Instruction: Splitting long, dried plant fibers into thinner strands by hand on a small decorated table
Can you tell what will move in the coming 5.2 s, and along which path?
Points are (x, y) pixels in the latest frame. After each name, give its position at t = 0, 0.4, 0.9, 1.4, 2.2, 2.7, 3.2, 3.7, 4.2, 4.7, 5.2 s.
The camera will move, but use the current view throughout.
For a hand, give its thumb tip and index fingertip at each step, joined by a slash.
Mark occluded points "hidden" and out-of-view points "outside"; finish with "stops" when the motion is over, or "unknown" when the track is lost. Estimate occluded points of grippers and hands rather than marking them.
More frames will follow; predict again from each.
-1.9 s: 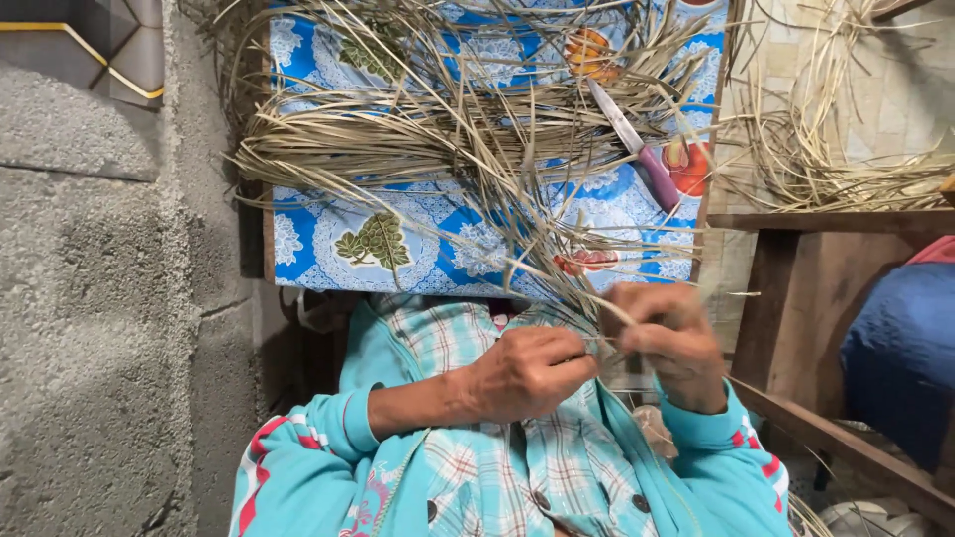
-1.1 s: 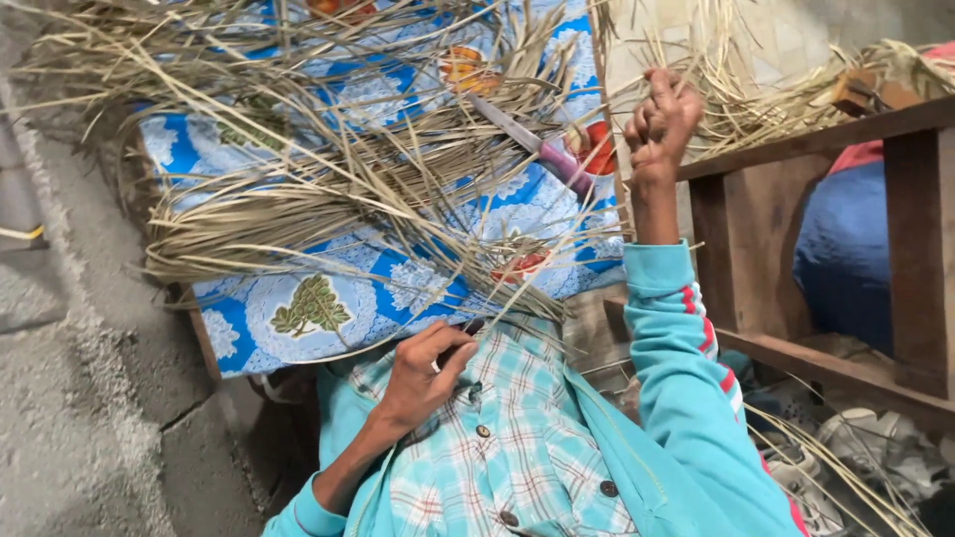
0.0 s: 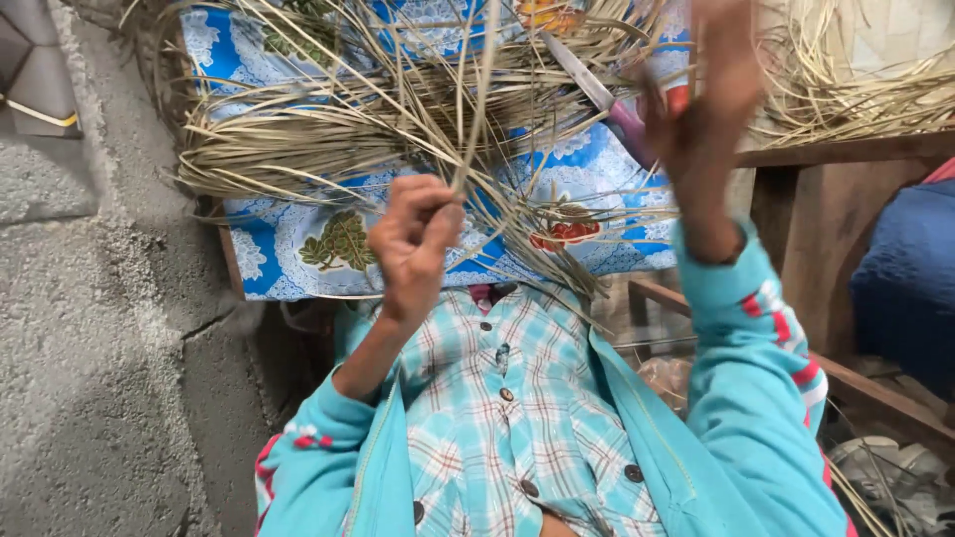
bundle of dried fiber strips: (477, 182) (477, 182) (472, 172) (470, 171) (463, 173) (466, 172) (466, 167) (465, 166) (462, 163) stops
long dried fiber strand: (477, 119) (502, 120) hidden hidden hidden hidden hidden hidden hidden hidden hidden
left hand: (454, 208)/(455, 204) (503, 201)/(501, 194) (389, 183)/(328, 163) (504, 215)/(502, 219) (493, 212)/(497, 214) (498, 210)/(503, 215) (512, 215)/(511, 220) (507, 219)/(506, 216) (504, 208)/(504, 212) (512, 213)/(509, 221) (515, 221)/(512, 223)
right hand: (579, 102)/(567, 94) (503, 214)/(503, 196) (550, 204)/(546, 207) (528, 193)/(532, 186) (505, 230)/(513, 231) (525, 226)/(533, 233) (511, 210)/(517, 224) (513, 210)/(511, 200) (515, 231)/(522, 232) (524, 229)/(538, 245) (522, 214)/(520, 205)

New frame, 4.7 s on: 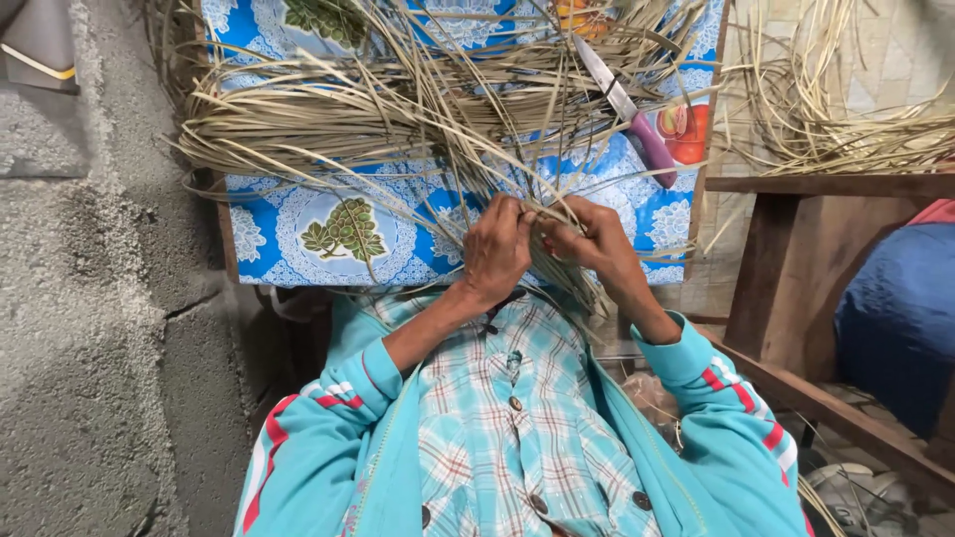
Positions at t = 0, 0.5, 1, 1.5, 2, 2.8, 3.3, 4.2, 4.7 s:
bundle of dried fiber strips: (475, 157) (477, 157) (472, 162) (476, 162) (472, 171) (477, 171) (469, 170) (517, 144) (531, 127)
left hand: (527, 216)/(523, 223) (528, 224)/(525, 225) (520, 210)/(519, 218) (534, 219)/(523, 226) (537, 227)/(532, 228) (541, 218)/(542, 220) (533, 207)/(528, 214) (558, 182)/(564, 184) (359, 75)/(364, 80)
right hand: (544, 232)/(556, 250) (541, 217)/(539, 208) (535, 235)/(544, 235) (541, 239)/(550, 252) (554, 221)/(551, 218) (602, 258)/(599, 254) unknown

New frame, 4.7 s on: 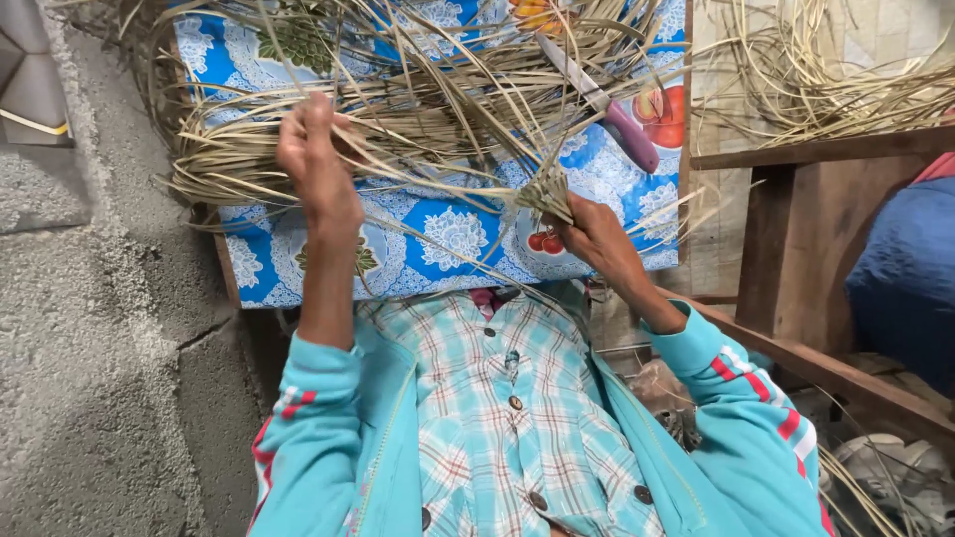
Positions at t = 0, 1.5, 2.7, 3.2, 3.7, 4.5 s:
bundle of dried fiber strips: (500, 134) (449, 168) (445, 172) (450, 164) (444, 171) (440, 169)
left hand: (326, 106)/(333, 109) (379, 83)/(411, 102) (485, 212)/(480, 218) (479, 204)/(466, 207) (475, 217)/(471, 216) (477, 214)/(476, 215)
right hand: (547, 213)/(541, 217) (554, 252)/(555, 250) (524, 232)/(533, 233) (527, 232)/(534, 231) (494, 231)/(500, 193) (484, 239)/(486, 247)

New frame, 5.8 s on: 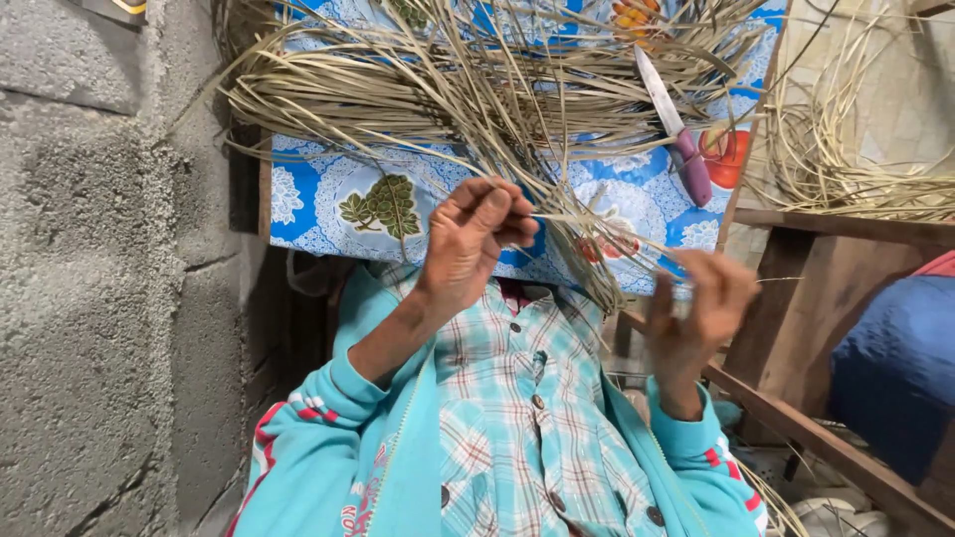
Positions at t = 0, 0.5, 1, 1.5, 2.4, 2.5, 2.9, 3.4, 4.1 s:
long dried fiber strand: (575, 221) (566, 230) (655, 229) (651, 224) (600, 186) (578, 196) (558, 185) (564, 140) (571, 168)
thin fiber sliver: hidden hidden hidden (665, 251) (636, 217) (630, 218) (637, 211) hidden hidden
left hand: (504, 195)/(513, 194) (579, 256)/(586, 265) (557, 255)/(571, 258) (536, 266)/(550, 270) (479, 220)/(495, 225) (473, 227)/(477, 237) (465, 208)/(472, 215) (457, 93)/(463, 112) (571, 178)/(566, 184)
right hand: (648, 268)/(656, 251) (584, 248)/(576, 245) (799, 143)/(800, 165) (804, 153)/(803, 162) (834, 146)/(822, 166) (837, 146)/(825, 166) (846, 156)/(834, 172) (903, 153)/(887, 162) (579, 194)/(584, 206)

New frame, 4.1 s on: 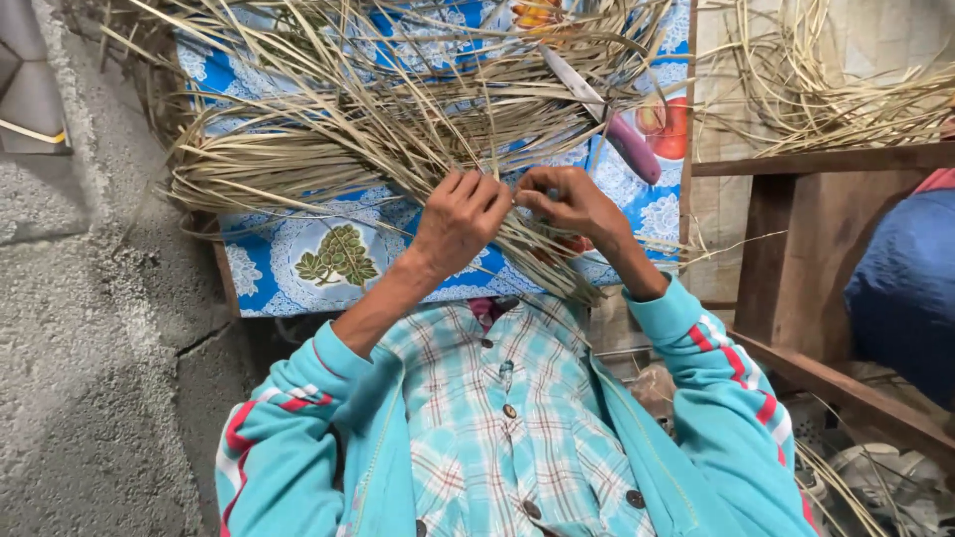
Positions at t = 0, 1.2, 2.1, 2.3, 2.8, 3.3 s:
bundle of dried fiber strips: (440, 167) (428, 193) (424, 195) (425, 192) (428, 186) (422, 177)
left hand: (500, 187)/(497, 194) (474, 252)/(470, 260) (457, 250)/(461, 256) (457, 248)/(461, 254) (463, 243)/(464, 247) (466, 237)/(465, 243)
right hand: (514, 200)/(524, 209) (507, 236)/(499, 239) (470, 264)/(474, 262) (473, 272)/(470, 273) (491, 283)/(494, 282) (479, 256)/(484, 257)

